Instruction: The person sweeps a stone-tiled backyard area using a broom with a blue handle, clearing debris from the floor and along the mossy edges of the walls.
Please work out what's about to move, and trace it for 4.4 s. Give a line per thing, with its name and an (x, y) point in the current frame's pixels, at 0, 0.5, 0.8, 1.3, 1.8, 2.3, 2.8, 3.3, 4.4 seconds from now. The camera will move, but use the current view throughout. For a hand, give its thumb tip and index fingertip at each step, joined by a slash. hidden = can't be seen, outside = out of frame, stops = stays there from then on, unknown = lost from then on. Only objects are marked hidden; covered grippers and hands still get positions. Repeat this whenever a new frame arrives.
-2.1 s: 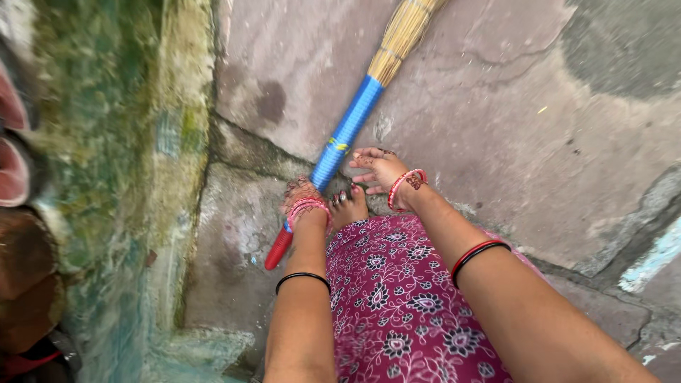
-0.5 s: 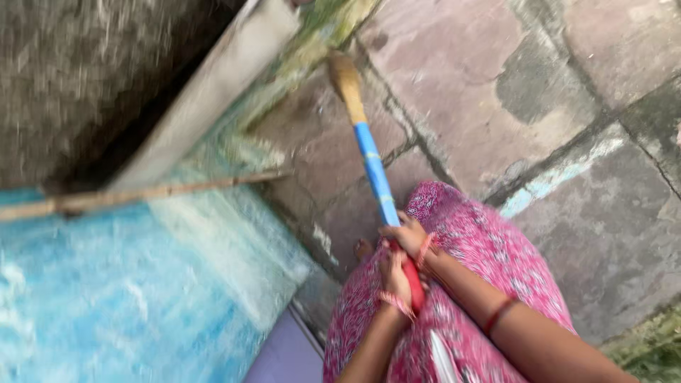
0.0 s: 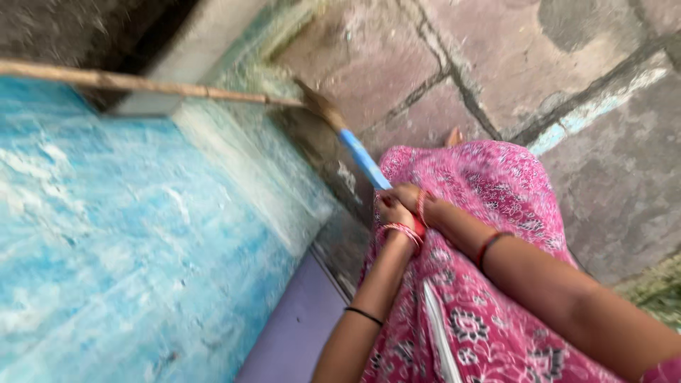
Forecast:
straw broom with blue and red handle: (349, 141) (399, 138) (429, 140) (370, 104) (370, 87) (323, 77) (344, 81) (360, 68) (370, 80)
left hand: (400, 185)/(399, 181) (442, 218)/(436, 211) (459, 202)/(457, 197) (449, 159)/(434, 152) (432, 128)/(427, 123) (416, 95)/(402, 90) (407, 106)/(404, 109) (422, 151)/(412, 144) (414, 138)/(414, 136)
right hand: (384, 191)/(385, 200) (430, 214)/(431, 212) (453, 198)/(451, 198) (434, 155)/(431, 148) (425, 132)/(420, 125) (401, 99)/(391, 88) (398, 103)/(395, 98) (408, 153)/(411, 142) (405, 153)/(403, 150)

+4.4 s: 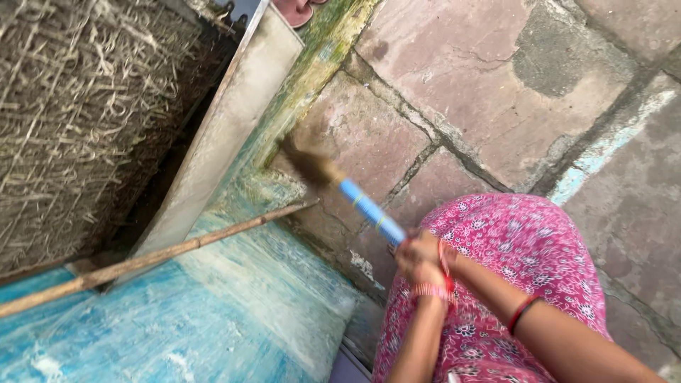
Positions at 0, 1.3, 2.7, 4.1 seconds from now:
straw broom with blue and red handle: (350, 189) (378, 137) (521, 58) (596, 99)
left hand: (409, 244)/(409, 238) (464, 208)/(451, 201) (561, 190)/(547, 187) (591, 258)/(579, 256)
right hand: (404, 256)/(402, 253) (439, 219)/(435, 198) (550, 183)/(551, 164) (590, 247)/(596, 223)

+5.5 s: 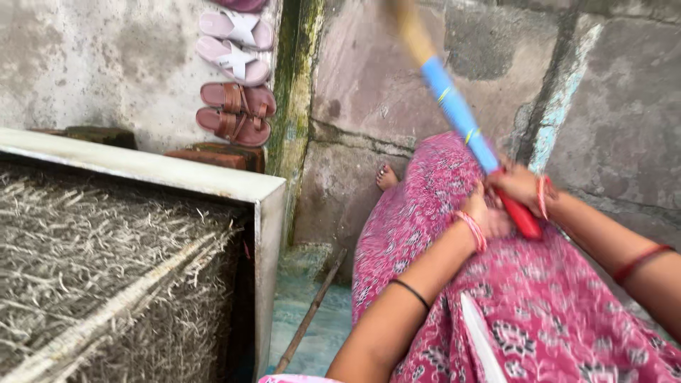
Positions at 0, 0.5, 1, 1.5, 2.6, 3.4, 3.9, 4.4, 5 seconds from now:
straw broom with blue and red handle: (435, 71) (360, 96) (390, 97) outside outside outside outside outside outside
left hand: (482, 179)/(507, 196) (418, 145)/(450, 151) (455, 128)/(467, 140) (444, 80)/(439, 91) (400, 8)/(395, 29) outside/(424, 6) outside (421, 0)/(413, 19) outside
right hand: (487, 184)/(485, 167) (425, 137)/(428, 135) (482, 156)/(473, 142) (496, 68)/(501, 44) outside outside outside outside outside

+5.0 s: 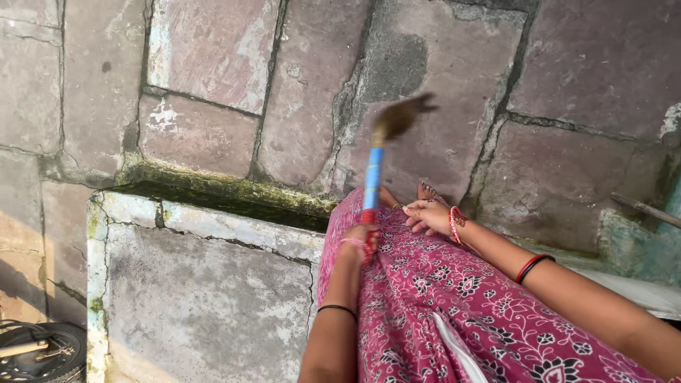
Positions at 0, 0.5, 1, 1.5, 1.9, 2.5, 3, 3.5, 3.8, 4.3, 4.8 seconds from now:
straw broom with blue and red handle: (376, 155) (376, 98) (343, 103) (467, 60) (405, 46) (456, 37) (287, 69) (335, 122) (225, 104) (421, 45) outside
left hand: (377, 225)/(373, 229) (398, 205)/(392, 197) (382, 161)/(380, 163) (444, 154)/(446, 163) (413, 118)/(408, 120) (449, 127)/(446, 120) (336, 147)/(324, 136) (338, 186)/(334, 176) (277, 150)/(271, 147) (399, 123)/(399, 112) (374, 67)/(354, 53)
right hand: (406, 208)/(406, 211) (382, 193)/(384, 204) (434, 170)/(427, 176) (437, 146)/(428, 160) (464, 108)/(458, 118) (438, 117)/(434, 138) (384, 126)/(387, 132) (375, 162)/(378, 173) (358, 128)/(364, 138) (390, 111)/(387, 131) (423, 37)/(422, 55)

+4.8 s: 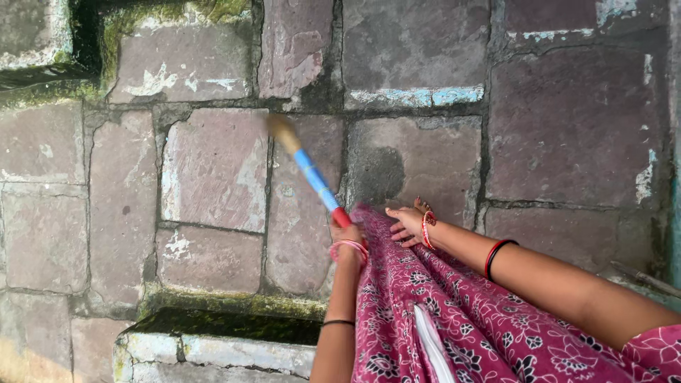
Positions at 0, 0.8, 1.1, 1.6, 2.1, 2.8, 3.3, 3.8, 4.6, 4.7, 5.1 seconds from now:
straw broom with blue and red handle: (302, 159) (309, 163) (397, 73) (382, 76) outside (425, 12) outside outside outside outside outside
left hand: (356, 224)/(337, 212) (364, 198)/(360, 197) (422, 157)/(413, 154) (391, 131)/(389, 131) (427, 65)/(419, 66) (478, 44)/(467, 49) outside outside outside outside outside
right hand: (390, 207)/(394, 211) (416, 176)/(414, 185) (417, 147)/(413, 162) (414, 106)/(411, 118) (429, 25)/(419, 48) (467, 42)/(462, 56) outside outside outside outside outside

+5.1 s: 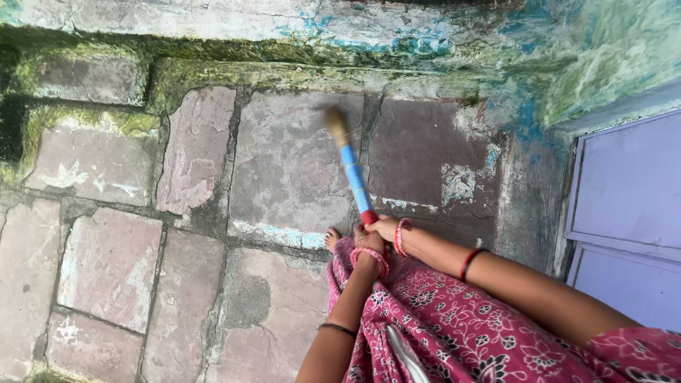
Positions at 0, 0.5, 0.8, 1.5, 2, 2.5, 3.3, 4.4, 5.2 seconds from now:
straw broom with blue and red handle: (347, 154) (472, 139) (420, 119) (208, 116) (254, 145) (260, 123) (256, 90) (144, 71) (133, 23)
left hand: (376, 222)/(371, 219) (458, 198)/(456, 198) (417, 175)/(418, 177) (272, 175)/(259, 174) (284, 205)/(285, 203) (314, 189)/(315, 190) (300, 157)/(305, 158) (215, 81)/(213, 91) (196, 31)/(198, 30)
right hand: (367, 226)/(366, 223) (449, 192)/(441, 195) (412, 171)/(408, 176) (261, 175)/(262, 161) (271, 203)/(276, 196) (297, 187)/(298, 177) (279, 159)/(289, 162) (202, 91)/(205, 85) (177, 35)/(181, 34)

